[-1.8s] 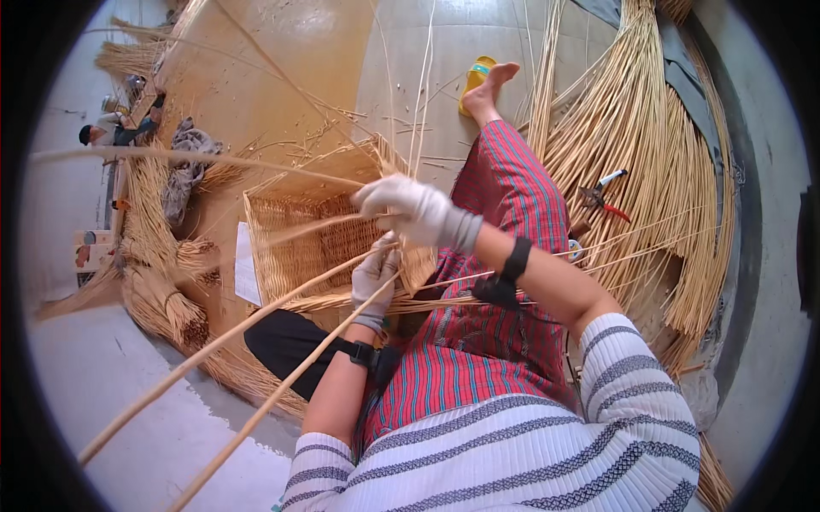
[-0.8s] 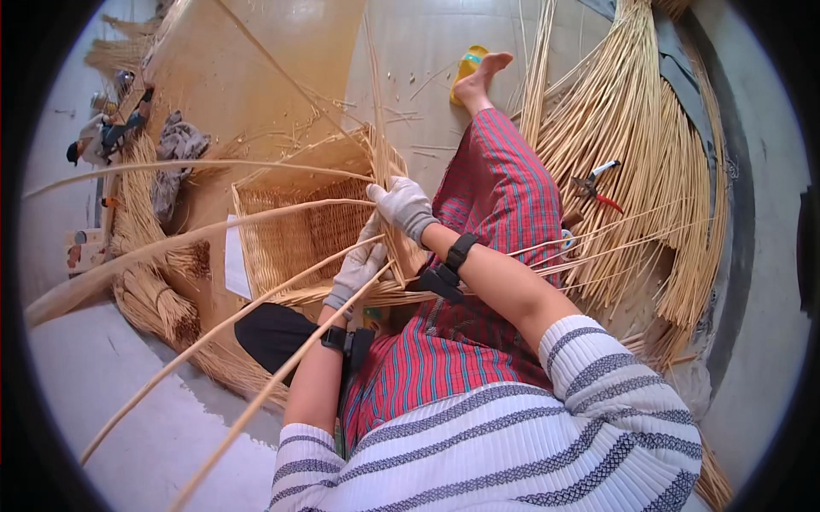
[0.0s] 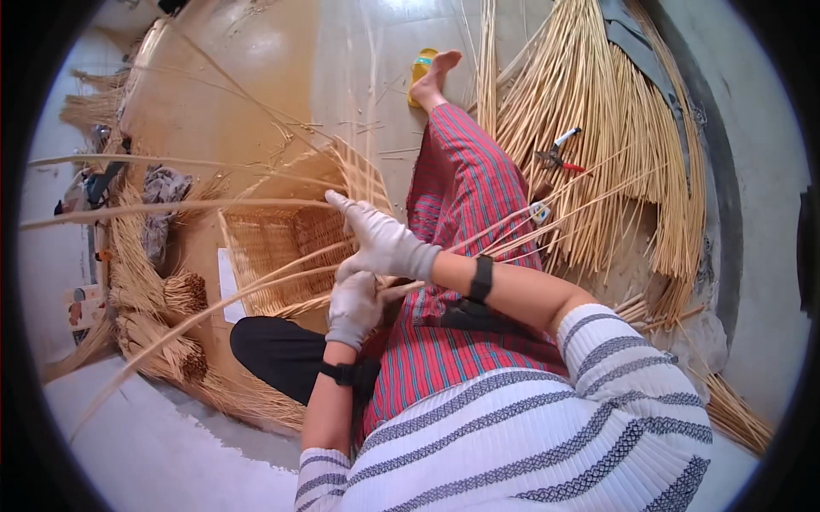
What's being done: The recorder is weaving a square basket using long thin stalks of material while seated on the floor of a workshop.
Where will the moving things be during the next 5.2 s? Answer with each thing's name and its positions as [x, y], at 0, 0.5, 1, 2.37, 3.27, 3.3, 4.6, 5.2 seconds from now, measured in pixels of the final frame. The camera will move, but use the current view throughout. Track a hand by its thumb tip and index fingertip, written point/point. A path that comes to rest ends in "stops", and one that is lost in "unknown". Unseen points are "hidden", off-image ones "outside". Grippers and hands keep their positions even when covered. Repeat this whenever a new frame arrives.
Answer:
left hand: [395, 293]/[370, 289] [355, 241]/[356, 238] [366, 230]/[360, 214] [368, 232]/[367, 206] [356, 224]/[365, 206] [356, 225]/[366, 208] [364, 205]/[366, 195] [359, 205]/[357, 185]
right hand: [345, 264]/[336, 214] [352, 227]/[326, 205] [362, 148]/[360, 142] [376, 270]/[387, 248] [375, 207]/[375, 180] [372, 211]/[374, 179] [372, 160]/[382, 161] [335, 146]/[327, 138]

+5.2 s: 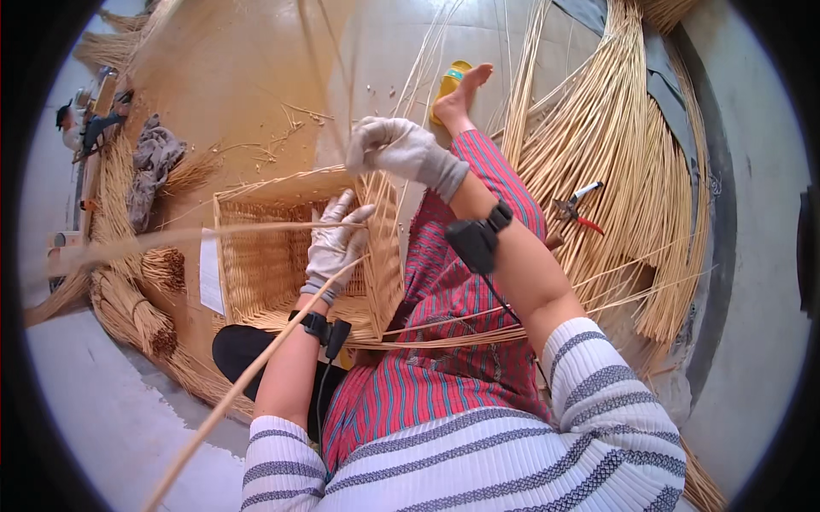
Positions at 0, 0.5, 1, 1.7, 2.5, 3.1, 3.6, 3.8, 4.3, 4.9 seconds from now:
square wicker basket: [307, 253] [301, 244] [293, 256] [286, 256] [293, 260] [296, 259] [323, 260] [319, 261] [340, 262] [298, 258]
left hand: [364, 232]/[366, 209] [383, 234]/[370, 208] [383, 231]/[375, 209] [382, 228]/[375, 203] [385, 343]/[370, 319] [390, 345]/[377, 312] [370, 362]/[358, 329] [373, 356]/[360, 325] [325, 277]/[323, 252] [352, 213]/[345, 212]
right hand: [352, 167]/[343, 155] [362, 293]/[383, 275] [361, 282]/[381, 261] [392, 244]/[379, 247] [381, 240]/[365, 242] [360, 248]/[349, 249] [290, 262]/[295, 261] [300, 253]/[304, 252] [331, 257]/[338, 247] [313, 170]/[297, 162]

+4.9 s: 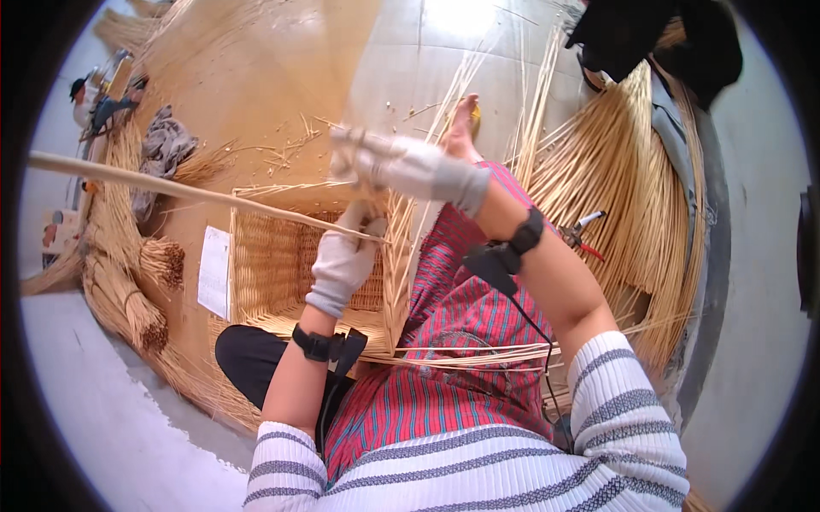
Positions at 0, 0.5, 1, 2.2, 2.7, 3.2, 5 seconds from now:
square wicker basket: [320, 262] [318, 263] [320, 262] [318, 260] [329, 259] [331, 266] [381, 256]
left hand: [379, 224]/[371, 222] [389, 226]/[398, 212] [392, 224]/[400, 216] [385, 223]/[396, 196] [400, 219]/[396, 196] [385, 212]/[395, 188] [363, 187]/[359, 168]
right hand: [348, 177]/[332, 167] [400, 138]/[416, 140] [419, 176]/[428, 175] [389, 162]/[403, 156] [372, 280]/[398, 264] [421, 194]/[421, 186] [637, 264]/[648, 278]

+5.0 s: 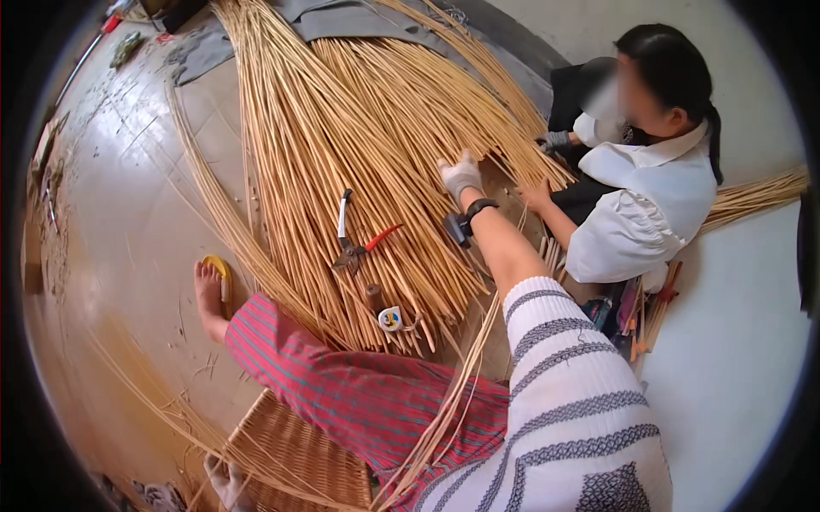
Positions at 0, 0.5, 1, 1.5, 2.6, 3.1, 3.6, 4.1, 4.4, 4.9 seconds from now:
square wicker basket: [292, 463] [293, 463] [289, 461] [289, 467] [284, 488] [289, 500] [287, 491] [248, 467] outside outside
left hand: [229, 460]/[214, 447] [229, 466]/[214, 454] [226, 458]/[213, 448] [227, 451]/[218, 440] [228, 444]/[221, 435] [234, 443]/[217, 435] outside [357, 500]/[353, 485] outside outside
right hand: [438, 161]/[464, 150] [407, 191]/[435, 173] [418, 197]/[441, 176] [315, 399]/[298, 385] [206, 424]/[216, 392] [211, 445]/[216, 438] [218, 418]/[224, 410] [211, 347]/[218, 338] [183, 446]/[191, 445] [178, 456]/[185, 452]

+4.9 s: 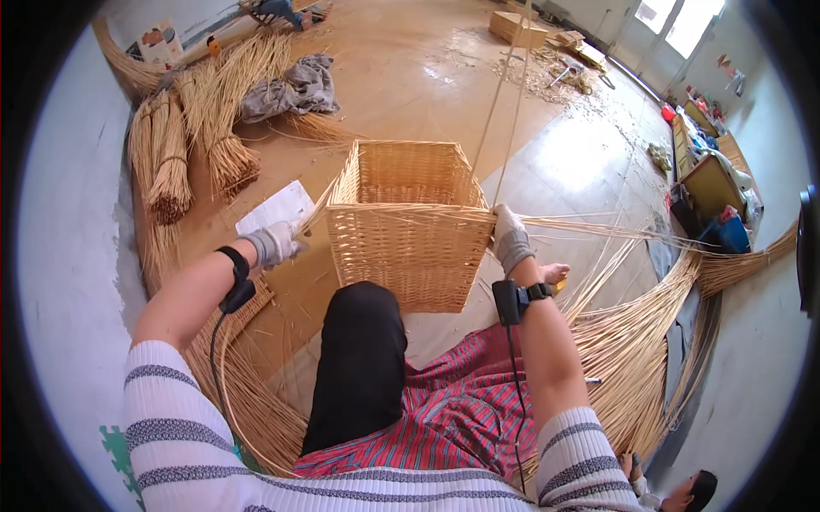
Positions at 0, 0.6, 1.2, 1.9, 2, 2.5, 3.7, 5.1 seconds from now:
square wicker basket: [410, 223] [410, 237] [419, 238] [428, 242] [433, 246] [421, 249] [422, 240] [424, 238]
left hand: [306, 254]/[306, 238] [349, 293]/[333, 279] [444, 303]/[457, 270] [448, 310]/[452, 285] [464, 295]/[466, 276] [449, 288]/[455, 280] [434, 295]/[449, 286] [474, 321]/[482, 299]
right hand: [495, 211]/[487, 215] [486, 291]/[482, 293] [476, 284]/[474, 286] [480, 289]/[475, 284] [479, 289]/[474, 285] [467, 287]/[470, 284] [466, 279]/[461, 277] [509, 325]/[512, 322]

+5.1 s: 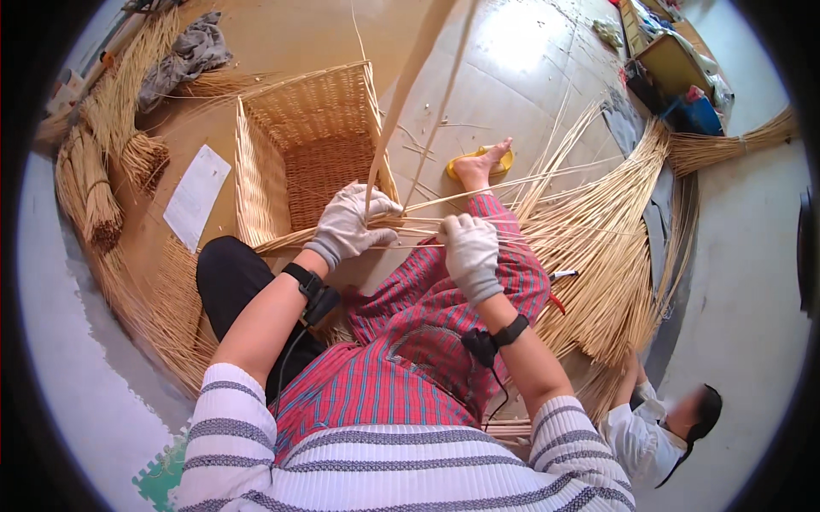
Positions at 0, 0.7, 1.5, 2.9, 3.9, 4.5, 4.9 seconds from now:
square wicker basket: [311, 160] [315, 164] [311, 163] [312, 156] [314, 156] [323, 156] [340, 164]
left hand: [396, 238]/[400, 210] [399, 223]/[393, 213] [399, 224]/[391, 215] [437, 160]/[438, 158] [395, 179]/[397, 167] [374, 175]/[362, 151] [379, 182]/[366, 150]
right hand: [444, 233]/[447, 229] [450, 218]/[444, 232] [395, 200]/[407, 196] [404, 202]/[406, 190] [403, 176]/[404, 176] [380, 200]/[395, 192] [466, 226]/[468, 218]

